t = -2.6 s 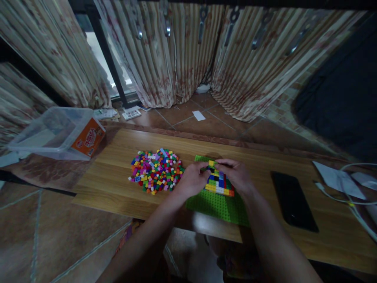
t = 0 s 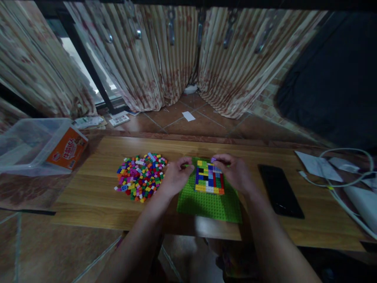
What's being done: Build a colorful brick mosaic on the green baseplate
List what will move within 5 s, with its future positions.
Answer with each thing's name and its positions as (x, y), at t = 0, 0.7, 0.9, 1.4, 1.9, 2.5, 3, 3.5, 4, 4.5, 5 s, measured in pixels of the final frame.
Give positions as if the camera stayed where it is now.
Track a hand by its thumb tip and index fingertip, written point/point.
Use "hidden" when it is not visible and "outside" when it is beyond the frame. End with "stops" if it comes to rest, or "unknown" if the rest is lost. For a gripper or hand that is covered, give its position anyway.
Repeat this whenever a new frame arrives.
left hand: (194, 167)/(195, 163) (197, 174)/(201, 165) (197, 174)/(203, 167) (196, 174)/(201, 167) (190, 171)/(196, 171) (140, 169)/(145, 166) (152, 174)/(156, 170) (153, 174)/(157, 172) (158, 172)/(160, 172) (183, 170)/(182, 170) (176, 171)/(175, 170)
right hand: (214, 161)/(212, 159) (209, 165)/(206, 165) (208, 166)/(206, 164) (208, 166)/(205, 166) (210, 165)/(210, 161) (213, 161)/(211, 160) (212, 163)/(210, 162) (211, 163)/(209, 163) (211, 161)/(210, 160) (183, 169)/(182, 171) (177, 169)/(178, 170)

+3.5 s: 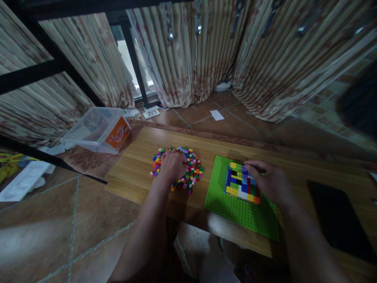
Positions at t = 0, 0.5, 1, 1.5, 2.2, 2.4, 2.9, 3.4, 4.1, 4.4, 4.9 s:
small red brick: hidden hidden (216, 164) (211, 167) (198, 160) (206, 160) (255, 161) (248, 167) stops
small green brick: hidden hidden (219, 165) (214, 168) (206, 164) hidden hidden hidden hidden hidden hidden
left hand: (184, 166)/(186, 165) (189, 165)/(191, 165) (219, 168)/(217, 167) (213, 167)/(210, 165) (199, 162)/(201, 158) (207, 164)/(208, 158) (222, 167)/(224, 163) (232, 177)/(234, 167) (231, 179)/(234, 167) (230, 179)/(234, 170) (182, 142)/(183, 139)
right hand: (247, 166)/(243, 165) (249, 163)/(246, 162) (219, 167)/(216, 168) (214, 165)/(212, 166) (208, 165)/(203, 163) (208, 164)/(204, 161) (255, 162)/(252, 161) (252, 169)/(247, 168) (249, 168)/(245, 169) (248, 170)/(245, 168) (220, 175)/(216, 174)

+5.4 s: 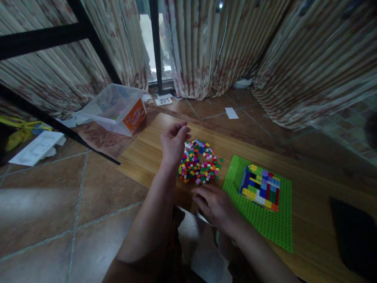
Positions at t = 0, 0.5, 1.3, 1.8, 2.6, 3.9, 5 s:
small red brick: hidden hidden hidden hidden hidden (218, 162) (268, 172)
left hand: (188, 127)/(188, 125) (185, 128)/(185, 125) (174, 126)/(173, 124) (161, 125)/(160, 122) (155, 125)/(154, 122) (184, 124)/(183, 122) (262, 168)/(265, 162)
right hand: (196, 195)/(192, 196) (209, 179)/(204, 177) (202, 177)/(198, 178) (196, 167)/(192, 167) (202, 162)/(198, 163) (222, 164)/(216, 165) (268, 173)/(268, 167)

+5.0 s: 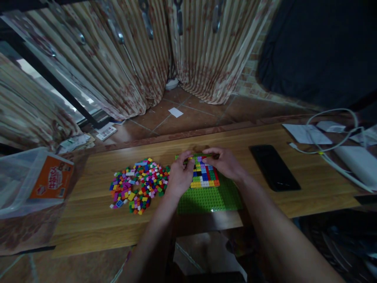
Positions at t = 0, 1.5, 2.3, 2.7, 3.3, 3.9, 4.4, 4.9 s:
left hand: (194, 160)/(195, 153) (185, 166)/(187, 160) (127, 204)/(137, 194) (130, 201)/(137, 196) (128, 204)/(137, 195) (133, 195)/(135, 191) (154, 182)/(153, 176) (153, 183)/(153, 177)
right hand: (203, 160)/(202, 154) (204, 158)/(203, 159) (207, 157)/(208, 157) (207, 157)/(207, 157) (207, 157)/(207, 158) (208, 157)/(208, 157) (162, 177)/(162, 173) (152, 181)/(155, 178)

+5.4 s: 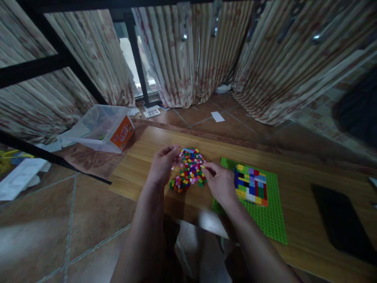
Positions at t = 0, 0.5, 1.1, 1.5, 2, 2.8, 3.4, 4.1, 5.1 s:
small yellow brick: hidden hidden hidden hidden hidden hidden (236, 169) (257, 170) (266, 173)
small orange brick: hidden hidden (198, 149) (267, 161) (260, 169) (260, 171) (260, 171) hidden hidden
left hand: (183, 149)/(181, 149) (175, 147)/(171, 146) (180, 148)/(176, 147) (208, 156)/(204, 154) (240, 170)/(239, 169) (233, 170)/(236, 169) (237, 171)/(240, 168) (247, 172)/(245, 166) (239, 182)/(241, 173)
right hand: (204, 168)/(200, 168) (202, 152)/(197, 148) (198, 150)/(195, 149) (265, 163)/(261, 160) (262, 171)/(256, 168) (260, 173)/(254, 170) (259, 173)/(255, 169) (261, 174)/(256, 171) (264, 174)/(259, 174)

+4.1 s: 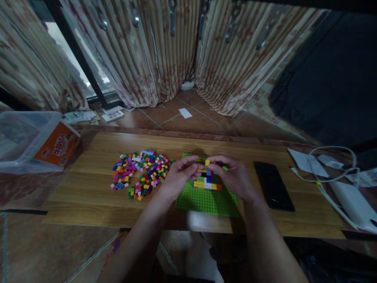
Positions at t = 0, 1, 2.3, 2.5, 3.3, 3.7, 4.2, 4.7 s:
small yellow brick: (207, 162) (219, 163) (216, 163) stops
dark green brick: hidden hidden (159, 188) (159, 188) (186, 163) (227, 161) (219, 162) (219, 163)
left hand: (199, 166)/(199, 160) (198, 175)/(199, 167) (146, 148)/(146, 144) (141, 148)/(141, 145) (151, 150)/(151, 147) (162, 153)/(163, 150) (165, 154)/(165, 151) (165, 157)/(167, 153)
right hand: (210, 165)/(208, 163) (218, 164)/(215, 164) (175, 181)/(171, 182) (164, 190)/(159, 191) (188, 166)/(184, 163) (229, 161)/(226, 157) (218, 165)/(217, 160) (216, 166)/(216, 162)

